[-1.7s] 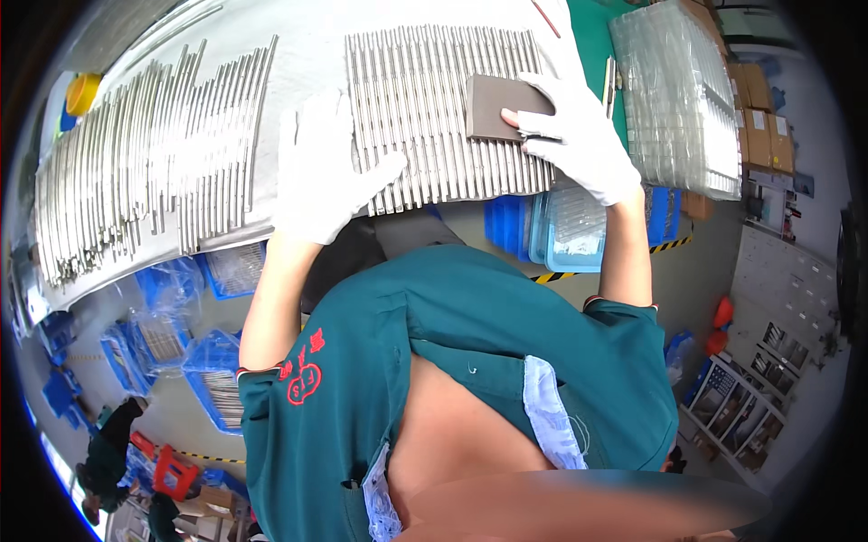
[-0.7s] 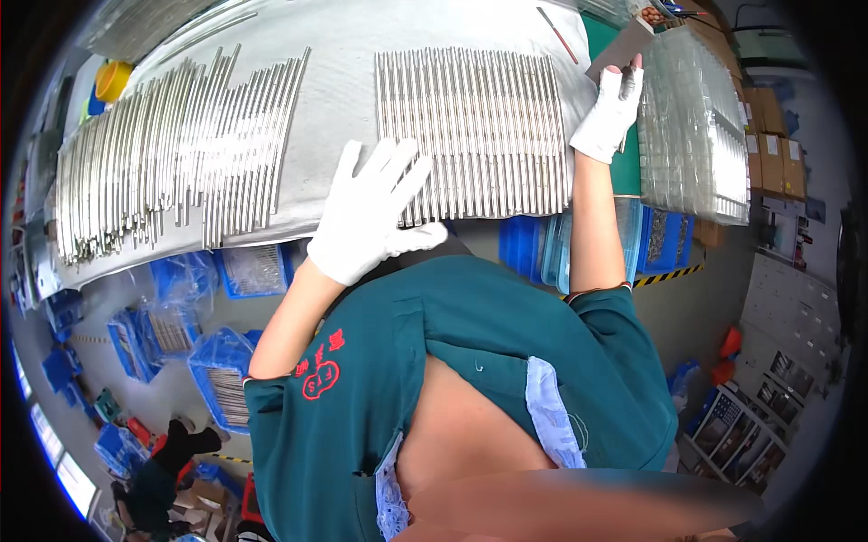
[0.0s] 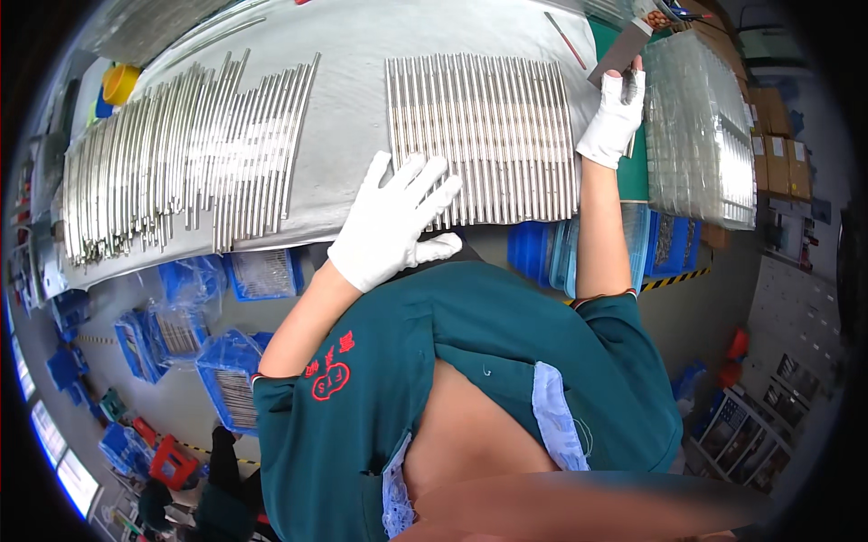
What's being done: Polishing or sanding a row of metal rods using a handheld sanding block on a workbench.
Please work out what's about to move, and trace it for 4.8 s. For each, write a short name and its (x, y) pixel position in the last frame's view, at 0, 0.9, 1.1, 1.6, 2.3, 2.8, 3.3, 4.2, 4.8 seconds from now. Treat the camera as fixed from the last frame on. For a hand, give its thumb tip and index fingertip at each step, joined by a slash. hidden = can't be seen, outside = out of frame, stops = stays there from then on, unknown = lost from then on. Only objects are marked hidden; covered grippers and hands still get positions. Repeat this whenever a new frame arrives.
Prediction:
dark brown sanding block: (618, 54) (620, 53) (630, 58) (622, 62) (621, 59) (619, 62) (618, 64) (535, 100) (487, 115)
row of metal rods: (481, 138) (480, 139) (485, 141) (489, 140) (482, 139) (493, 140) (491, 141) (427, 144) (427, 144)
left hand: (452, 246)/(447, 178) (442, 248)/(437, 180) (411, 247)/(397, 181) (478, 241)/(479, 161) (471, 242)/(468, 163) (480, 241)/(480, 163) (473, 240)/(481, 173) (486, 209)/(496, 159) (495, 192)/(499, 165)
right hand: (603, 66)/(634, 57) (606, 66)/(632, 57) (619, 70)/(636, 61) (614, 70)/(636, 60) (616, 70)/(635, 59) (622, 69)/(639, 61) (609, 71)/(630, 57) (542, 138)/(537, 102) (518, 150)/(501, 116)

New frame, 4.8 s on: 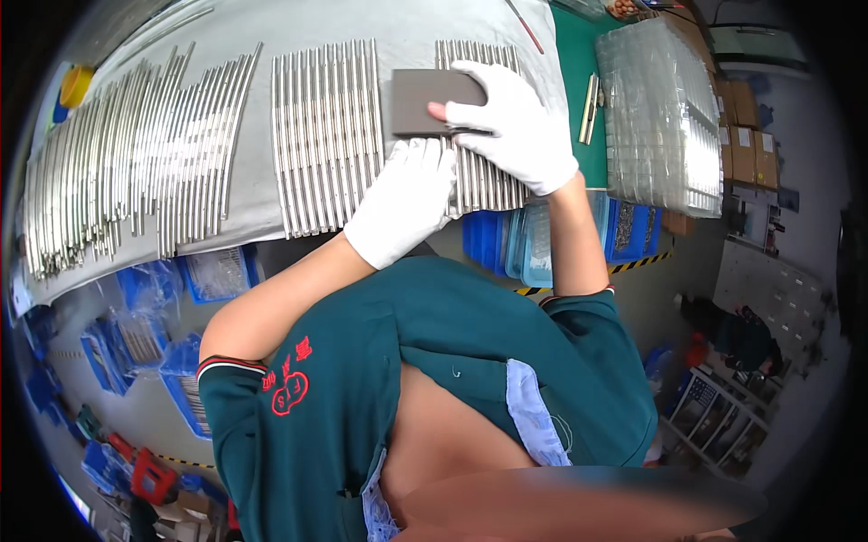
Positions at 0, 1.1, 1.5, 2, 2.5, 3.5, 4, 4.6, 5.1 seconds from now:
dark brown sanding block: (437, 102) (439, 100) (548, 92) (514, 88) (494, 104) (451, 105) (469, 103) stops
metal rod: hidden hidden (438, 124) (432, 120) (430, 121) (435, 144) stops
left hand: (444, 182)/(448, 154) (445, 181)/(451, 151) (442, 215)/(441, 161) (437, 206)/(447, 165) (439, 199)/(447, 175) (456, 231)/(443, 217) (458, 229)/(440, 214) (459, 230)/(444, 210) (453, 230)/(448, 215)
right hand: (470, 137)/(451, 103) (473, 135)/(452, 101) (539, 134)/(563, 86) (509, 131)/(526, 84) (499, 143)/(497, 102) (483, 142)/(456, 113) (484, 144)/(465, 111) (484, 144)/(465, 106) (491, 142)/(468, 109)

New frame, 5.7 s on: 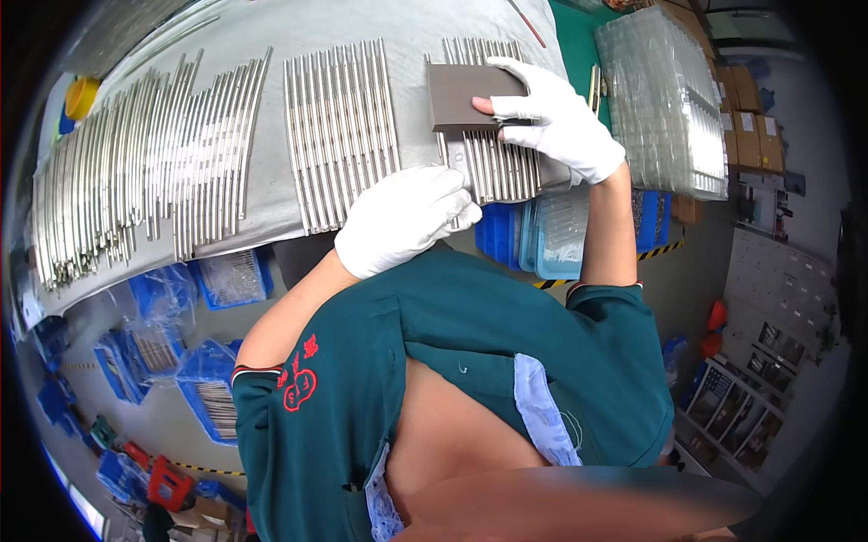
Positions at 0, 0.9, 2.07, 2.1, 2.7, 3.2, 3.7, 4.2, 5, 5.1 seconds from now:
dark brown sanding block: (475, 98) (471, 94) (561, 32) (560, 32) (563, 35) (562, 42) (576, 45) (601, 56) (592, 55) (591, 55)
row of metal rods: (382, 130) (382, 130) (388, 126) (387, 126) (387, 123) (388, 122) (388, 123) (398, 121) stops
metal rod: (442, 140) (436, 140) (400, 126) (399, 126) (397, 117) hidden hidden hidden hidden hidden
left hand: (475, 214)/(458, 205) (478, 225)/(458, 213) (431, 229)/(419, 167) (432, 230)/(421, 168) (441, 218)/(434, 160) (467, 224)/(486, 169) (458, 230)/(473, 167) (457, 228)/(469, 159) (453, 238)/(465, 163) (455, 235)/(467, 161)
right hand: (495, 132)/(467, 103) (491, 137)/(468, 101) (535, 61)/(576, 35) (534, 61)/(576, 35) (542, 61)/(581, 38) (542, 64)/(583, 40) (551, 65)/(595, 46) (577, 68)/(617, 60) unknown

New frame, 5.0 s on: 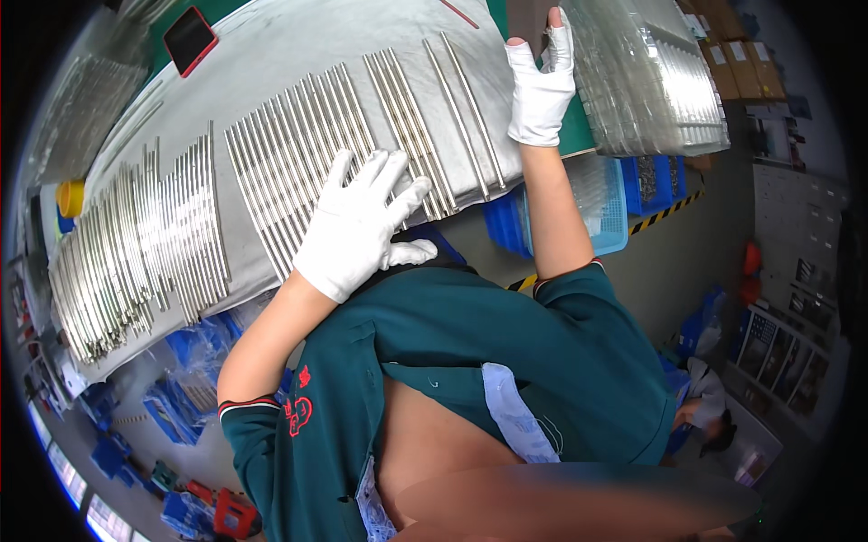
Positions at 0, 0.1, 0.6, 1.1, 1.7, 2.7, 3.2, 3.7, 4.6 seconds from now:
dark brown sanding block: (533, 20) (531, 20) (543, 20) (540, 19) (542, 14) (538, 6) (540, 3) (537, 4) (498, 24)
metal rod: (476, 108) (476, 108) (476, 108) (472, 105) (423, 121) (423, 127) (421, 145) (132, 110) (110, 149)
left hand: (429, 255)/(424, 176) (430, 252)/(425, 174) (462, 238)/(456, 162) (497, 218)/(505, 141) (461, 225)/(456, 167) (472, 191)/(464, 165) (486, 205)/(480, 193) (198, 83)/(197, 76) (351, 226)/(306, 166)

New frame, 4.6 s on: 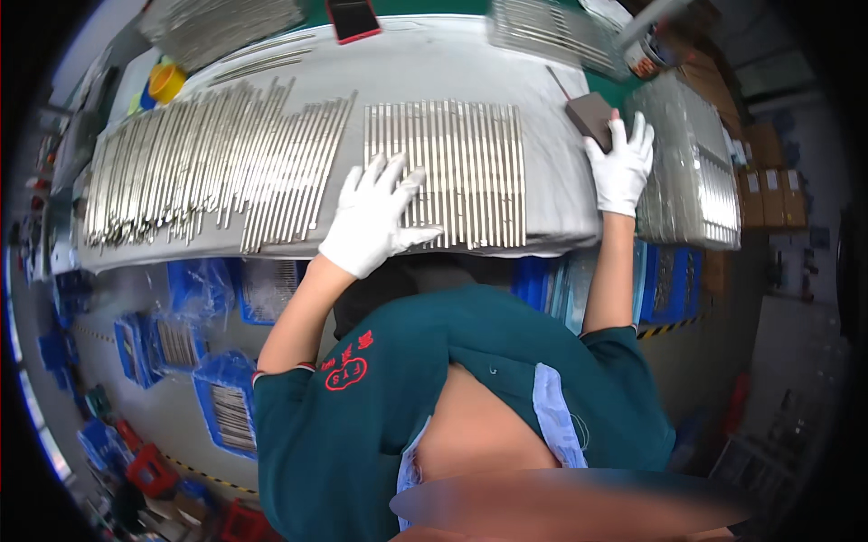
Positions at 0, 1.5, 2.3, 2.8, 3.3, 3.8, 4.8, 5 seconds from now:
dark brown sanding block: (593, 121) (548, 133) (562, 138) (513, 154) (542, 152) (524, 157) (527, 154) (571, 166)
left hand: (437, 233)/(419, 169) (518, 253)/(526, 207) (521, 250)/(524, 221) (515, 255)/(519, 232) (516, 258)/(522, 234) (517, 258)/(520, 234) (528, 261)/(521, 237) (526, 258)/(518, 235)
right hand: (587, 140)/(612, 111) (544, 156)/(577, 124) (562, 162)/(581, 125) (535, 167)/(518, 131) (554, 165)/(538, 131) (547, 172)/(535, 139) (552, 174)/(541, 139) (580, 184)/(574, 148)

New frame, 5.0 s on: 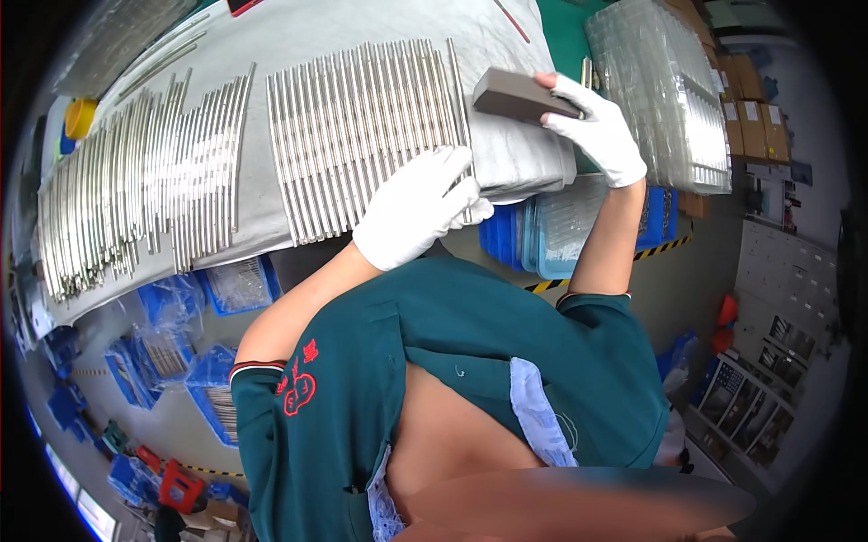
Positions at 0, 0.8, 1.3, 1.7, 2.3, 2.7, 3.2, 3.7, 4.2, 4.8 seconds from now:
dark brown sanding block: (525, 99) (545, 43) (514, 51) (513, 49) (518, 52) (518, 51) (529, 51) (440, 42) (552, 37) (535, 49)
metal rod: hidden hidden hidden hidden (315, 51) (162, 58) (150, 69) (150, 69) hidden hidden
left hand: (480, 214)/(467, 188) (477, 214)/(472, 179) (439, 191)/(447, 160) (446, 200)/(450, 172) (368, 113)/(354, 107) (209, 32)/(198, 35) (370, 118)/(344, 63) (363, 145)/(343, 100) (450, 224)/(454, 164) (434, 209)/(450, 162)
right hand: (538, 119)/(527, 77) (541, 66)/(582, 40) (512, 73)/(551, 40) (512, 73)/(548, 40) (517, 75)/(552, 44) (518, 74)/(551, 44) (530, 71)/(556, 45) (469, 59)/(457, 41) (561, 63)/(553, 49) (541, 70)/(546, 49)

